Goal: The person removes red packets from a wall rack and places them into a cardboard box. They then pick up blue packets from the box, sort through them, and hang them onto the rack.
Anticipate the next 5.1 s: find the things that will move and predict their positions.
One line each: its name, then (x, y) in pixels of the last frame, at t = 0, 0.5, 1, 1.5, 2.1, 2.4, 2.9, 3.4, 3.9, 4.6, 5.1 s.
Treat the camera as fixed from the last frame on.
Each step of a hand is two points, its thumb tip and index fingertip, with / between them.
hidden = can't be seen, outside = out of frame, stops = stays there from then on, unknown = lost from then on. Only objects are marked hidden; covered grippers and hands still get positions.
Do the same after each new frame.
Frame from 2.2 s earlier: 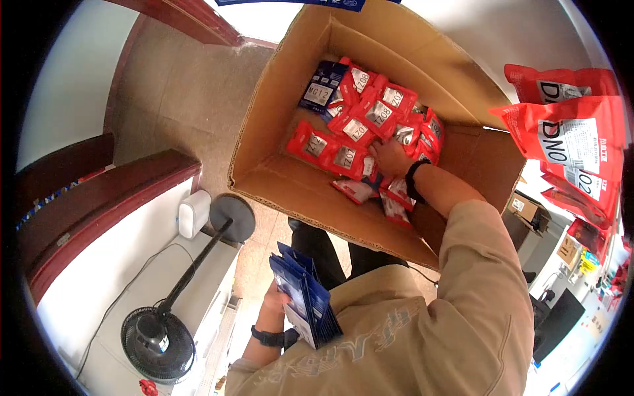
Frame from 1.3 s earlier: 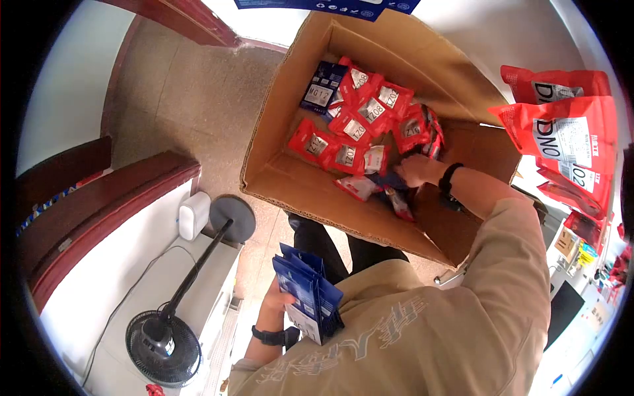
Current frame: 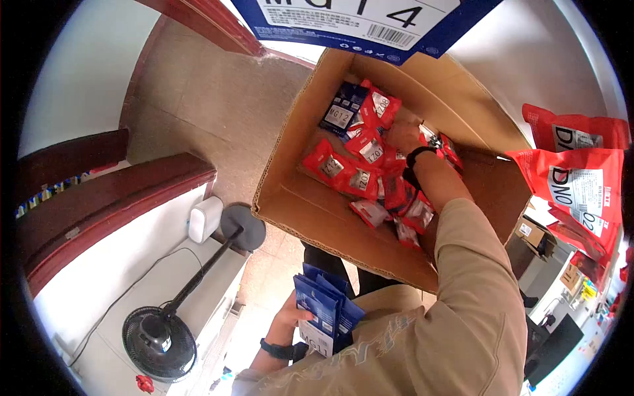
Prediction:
stack of blue packets: (325, 311) (330, 312) (335, 310) (329, 315) (329, 320) (340, 326) (321, 342) (252, 373) outside outside outside
blue MG05 packet: hidden hidden hidden (390, 124) (338, 118) (335, 114) (374, 130) (384, 366) outside outside (486, 395)
blue and white MG11 packet: hidden hidden hidden hidden hidden hidden hidden (241, 376) outside outside hidden
red packet: (369, 149) (369, 149) (365, 148) (399, 155) (364, 141) (364, 141) hidden hidden hidden hidden hidden
left hand: (310, 314)/(320, 280) (314, 317)/(326, 284) (318, 317)/(330, 284) (313, 319)/(325, 284) (311, 326)/(323, 290) (322, 334)/(334, 300) (302, 348)/(315, 309) (229, 377)/(247, 344) outside/(249, 387) outside/(413, 392) (524, 395)/(522, 298)
right hand: (384, 130)/(396, 128) (376, 125)/(379, 124) (365, 123)/(373, 118) (413, 110)/(416, 107) (354, 104)/(358, 104) (345, 102)/(351, 100) (397, 119)/(394, 107) (441, 347)/(429, 339) outside outside outside/(571, 338)

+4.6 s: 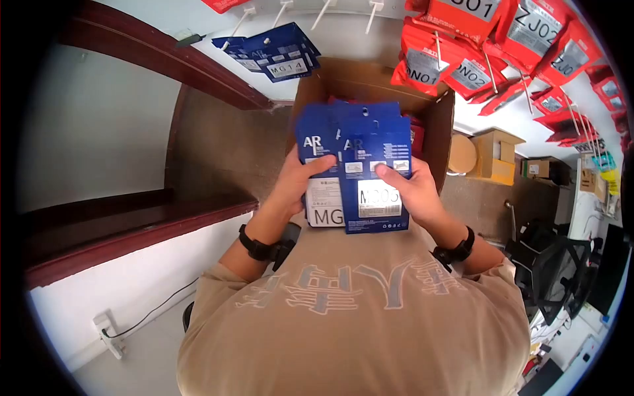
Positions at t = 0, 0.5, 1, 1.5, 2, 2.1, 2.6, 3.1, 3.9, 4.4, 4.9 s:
stack of blue packets: (323, 166) (365, 137) (342, 140) (293, 131) (295, 129) (297, 128) (286, 130) (286, 137) (293, 132) (294, 133) (319, 140)
blue MG05 packet: (376, 175) (395, 153) (375, 149) (325, 138) (326, 138) (329, 137) (325, 138) (328, 146) (395, 142) (366, 150) (442, 146)
blue MG12 packet: hidden hidden hidden hidden hidden hidden hidden hidden (358, 166) (344, 162) (432, 153)
blue and white MG11 packet: (323, 173) hidden hidden hidden hidden hidden hidden hidden hidden hidden (322, 142)
left hand: (333, 155)/(329, 138) (357, 104)/(376, 107) (358, 79)/(370, 75) (296, 70)/(320, 69) (303, 76)/(328, 81) (306, 75)/(335, 85) (305, 73)/(325, 67) (307, 92)/(320, 82) (317, 93)/(323, 81) (320, 91)/(323, 82) (315, 98)/(321, 84)
right hand: (382, 165)/(379, 152) (401, 152)/(430, 101) (381, 144)/(379, 119) (335, 131)/(341, 115) (333, 119)/(359, 90) (336, 116)/(364, 87) (334, 110)/(344, 93) (337, 127)/(347, 102) (416, 123)/(421, 105) (382, 126)/(385, 112) (464, 134)/(462, 119)

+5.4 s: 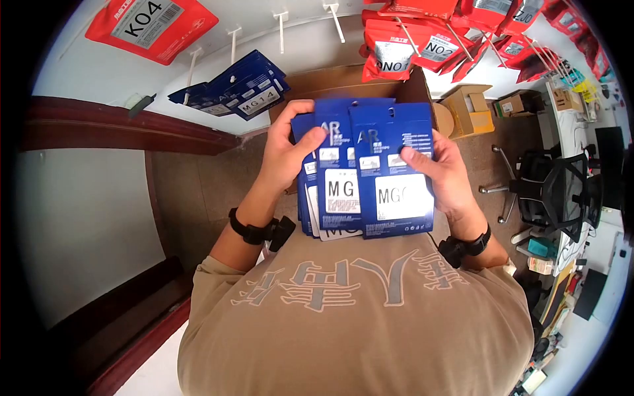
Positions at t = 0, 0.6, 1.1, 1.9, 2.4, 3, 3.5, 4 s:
stack of blue packets: (310, 178) (311, 188) (312, 181) (354, 160) (325, 168) (340, 169) (336, 165) (330, 163)
blue MG05 packet: (395, 171) (392, 125) hidden hidden hidden (343, 101) (343, 101) hidden
blue MG12 packet: (340, 166) (348, 171) (354, 163) (438, 132) (392, 157) (430, 145) (468, 129) (420, 130)
blue and white MG11 packet: hidden hidden hidden (359, 163) (347, 167) (383, 149) (446, 134) (381, 138)
blue and white MG11 packet: hidden hidden hidden hidden hidden (348, 169) (426, 135) (359, 141)
left hand: (326, 128)/(321, 109) (318, 137)/(312, 120) (328, 129)/(318, 113) (333, 130)/(336, 101) (341, 134)/(337, 104) (334, 139)/(327, 109) (317, 135)/(318, 106) (325, 131)/(329, 118)
right hand: (408, 144)/(403, 129) (398, 114)/(404, 101) (381, 128)/(373, 126) (465, 114)/(448, 93) (405, 132)/(397, 117) (443, 125)/(437, 108) (479, 111)/(465, 96) (438, 112)/(431, 100)

